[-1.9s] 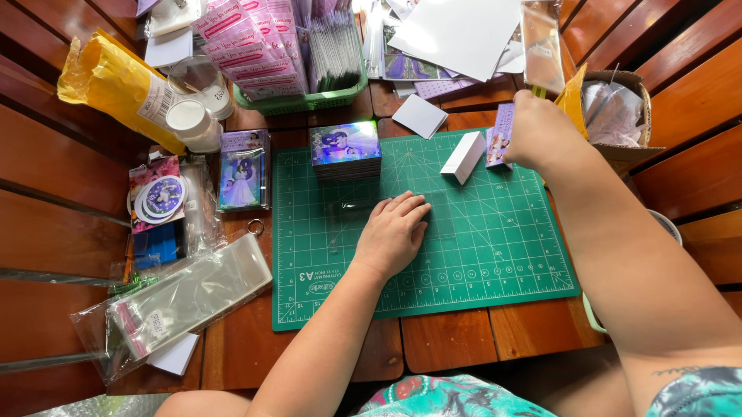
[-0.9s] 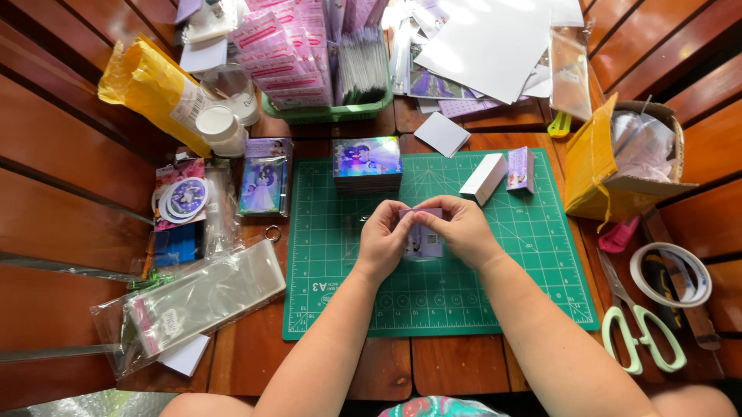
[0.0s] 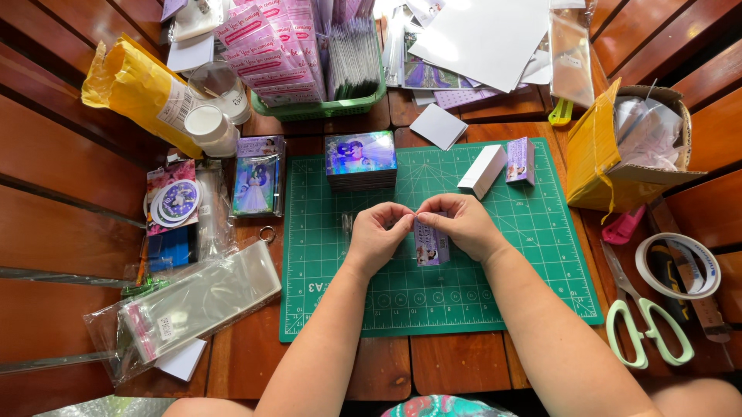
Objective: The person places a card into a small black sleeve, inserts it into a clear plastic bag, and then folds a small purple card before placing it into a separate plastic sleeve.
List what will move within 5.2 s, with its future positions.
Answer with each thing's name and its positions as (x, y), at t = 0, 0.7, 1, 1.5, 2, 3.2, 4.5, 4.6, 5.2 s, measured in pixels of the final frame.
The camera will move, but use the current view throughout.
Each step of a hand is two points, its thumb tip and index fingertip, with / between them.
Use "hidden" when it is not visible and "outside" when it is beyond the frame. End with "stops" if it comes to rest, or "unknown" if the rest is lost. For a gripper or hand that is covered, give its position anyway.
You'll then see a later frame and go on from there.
small purple folded header card: (431, 241) (434, 241) (433, 242) (434, 241) (432, 235) (414, 213) (421, 211) (420, 212) (458, 190)
left hand: (415, 217)/(417, 215) (414, 219)/(416, 218) (417, 218)/(417, 217) (415, 217)/(417, 215) (413, 214)/(415, 212) (417, 216)/(412, 212) (407, 212)/(401, 216) (406, 210)/(402, 213) (422, 231)/(406, 188)
right hand: (413, 219)/(414, 214) (414, 218)/(415, 213) (414, 219)/(416, 215) (416, 218)/(417, 214) (418, 209)/(435, 206) (422, 199)/(425, 200) (418, 229)/(424, 206) (414, 226)/(421, 208) (455, 186)/(470, 178)

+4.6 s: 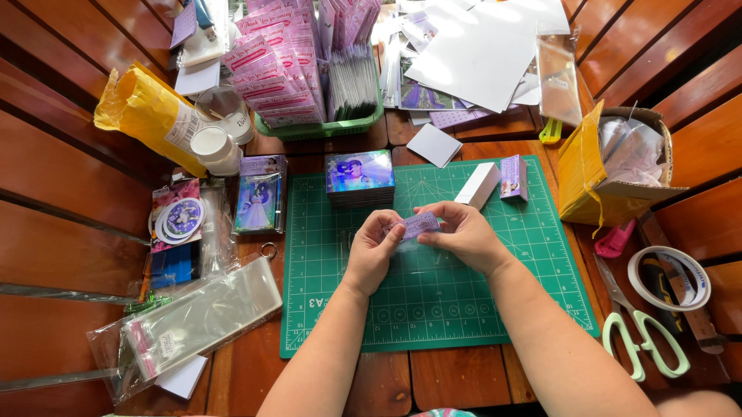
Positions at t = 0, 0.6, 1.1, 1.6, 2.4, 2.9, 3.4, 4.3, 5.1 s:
small purple folded header card: (419, 227) (454, 205) (512, 211) (502, 218) (478, 229) (457, 241) stops
left hand: (405, 226)/(401, 228) (420, 245)/(404, 204) (437, 262)/(438, 240) (438, 260)/(439, 239) (433, 256)/(436, 234) (428, 252)/(433, 228) (427, 253)/(430, 242) (433, 253)/(431, 238) (440, 262)/(438, 228)
right hand: (413, 241)/(419, 223) (452, 202)/(465, 194) (508, 204)/(524, 183) (498, 212)/(504, 197) (478, 228)/(478, 203) (460, 244)/(455, 222) stops

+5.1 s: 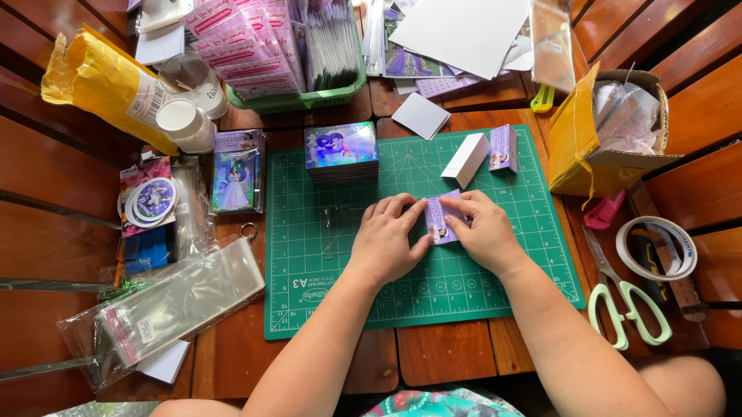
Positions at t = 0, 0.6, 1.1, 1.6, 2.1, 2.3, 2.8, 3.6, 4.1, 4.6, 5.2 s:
small purple folded header card: (443, 219) (447, 217) (430, 210) (417, 205) (415, 209) (422, 206) (422, 207) (415, 208) (409, 210) stops
clear plastic bag: (380, 227) (381, 225) (370, 225) (356, 221) (356, 215) (354, 219) (354, 218) (351, 230) (348, 232) stops
white backing paper: hidden hidden (430, 211) (417, 205) (416, 204) (441, 168) (466, 159) stops
left hand: (428, 237)/(425, 202) (434, 252)/(426, 183) (339, 220)/(337, 202) (410, 219)/(403, 201) (417, 221)/(406, 198) (416, 222)/(404, 200) (415, 227)/(406, 199) (412, 230)/(411, 215) (399, 224)/(394, 216) (393, 218)/(393, 214) (403, 223)/(398, 203)
right hand: (447, 217)/(440, 198) (475, 222)/(451, 203) (443, 208)/(445, 180) (421, 202)/(426, 182) (421, 204)/(413, 182) (446, 176)/(430, 164) (478, 162)/(483, 154) (427, 205)/(424, 183) (412, 215)/(408, 204) stops

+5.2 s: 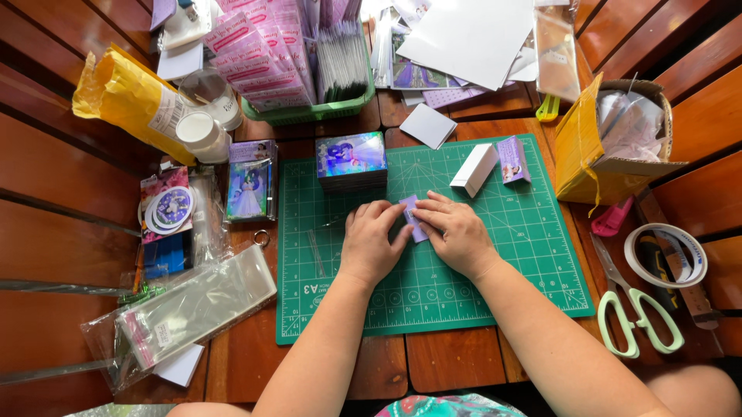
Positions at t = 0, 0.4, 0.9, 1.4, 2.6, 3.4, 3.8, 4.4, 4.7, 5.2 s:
small purple folded header card: (415, 218) (413, 219) (414, 217) (415, 217) (420, 223) (413, 207) (412, 272) (431, 274) stops
clear plastic bag: (355, 240) (355, 240) (355, 240) (355, 240) (355, 240) (380, 219) (396, 222) (424, 234) stops
left hand: (409, 229)/(405, 210) (413, 236)/(407, 208) (413, 236)/(405, 206) (417, 241)/(403, 202) (421, 244)/(433, 222) (418, 233)/(413, 223) (390, 191)/(393, 186) (419, 199)/(424, 195) stops
right hand: (416, 224)/(410, 213) (419, 226)/(408, 205) (423, 247)/(414, 221) (428, 271)/(421, 236) (433, 262)/(428, 255) (416, 222)/(419, 215) (417, 274)/(421, 269) (359, 176)/(363, 161) (358, 171)/(361, 163) (365, 162)/(364, 132)

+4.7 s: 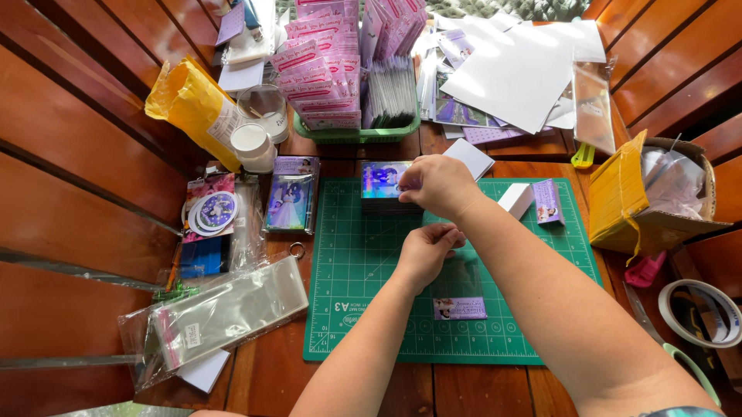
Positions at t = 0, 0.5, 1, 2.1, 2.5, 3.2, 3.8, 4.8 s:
small purple folded header card: (460, 308) (460, 308) (460, 307) (450, 308) (448, 307) (447, 308) (449, 303) (453, 295)
clear plastic bag: (457, 266) (459, 266) (456, 264) (457, 263) (455, 262) (455, 260) (453, 253) (458, 244)
holographic photo card in dark sleeve: (392, 180) (393, 178) (414, 160) (505, 168) (486, 187) (472, 212) (453, 246) (458, 238)
left hand: (458, 232)/(461, 229) (456, 233)/(464, 226) (453, 231)/(459, 224) (456, 230)/(459, 227) (456, 231)/(459, 228) (461, 232)/(460, 230) (453, 228)/(452, 230) (459, 243)/(452, 206)
right hand: (400, 197)/(404, 189) (406, 188)/(407, 160) (429, 168)/(431, 152) (530, 171)/(530, 154) (512, 180)/(505, 163) (486, 187)/(475, 172) (460, 222)/(456, 212) (462, 212)/(460, 198)

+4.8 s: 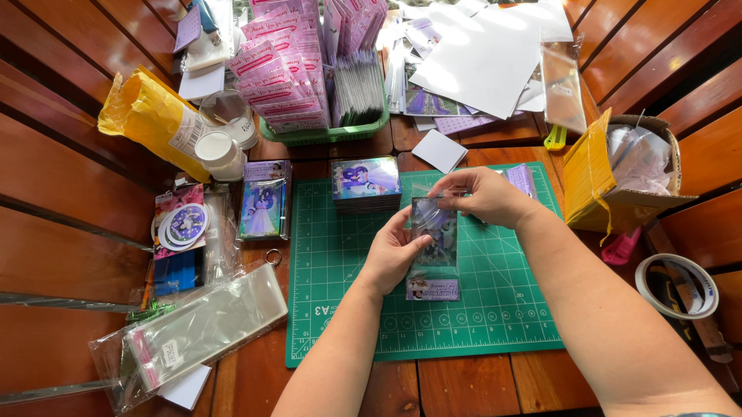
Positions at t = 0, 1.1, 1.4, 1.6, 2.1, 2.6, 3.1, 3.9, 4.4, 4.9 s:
left hand: (435, 237)/(426, 200) (432, 236)/(423, 197) (432, 236)/(424, 197) (433, 236)/(425, 198) (433, 236)/(426, 196) (433, 235)/(424, 196) (436, 237)/(427, 195) (436, 237)/(425, 194) (421, 228)/(408, 191) (410, 216)/(408, 197)
right hand: (435, 205)/(432, 192) (435, 210)/(435, 197) (434, 212)/(433, 200) (433, 212)/(433, 200) (432, 215)/(432, 205) (433, 213)/(433, 204) (436, 219)/(430, 205) (436, 217)/(430, 206) (436, 270)/(436, 263) (442, 276)/(439, 262)

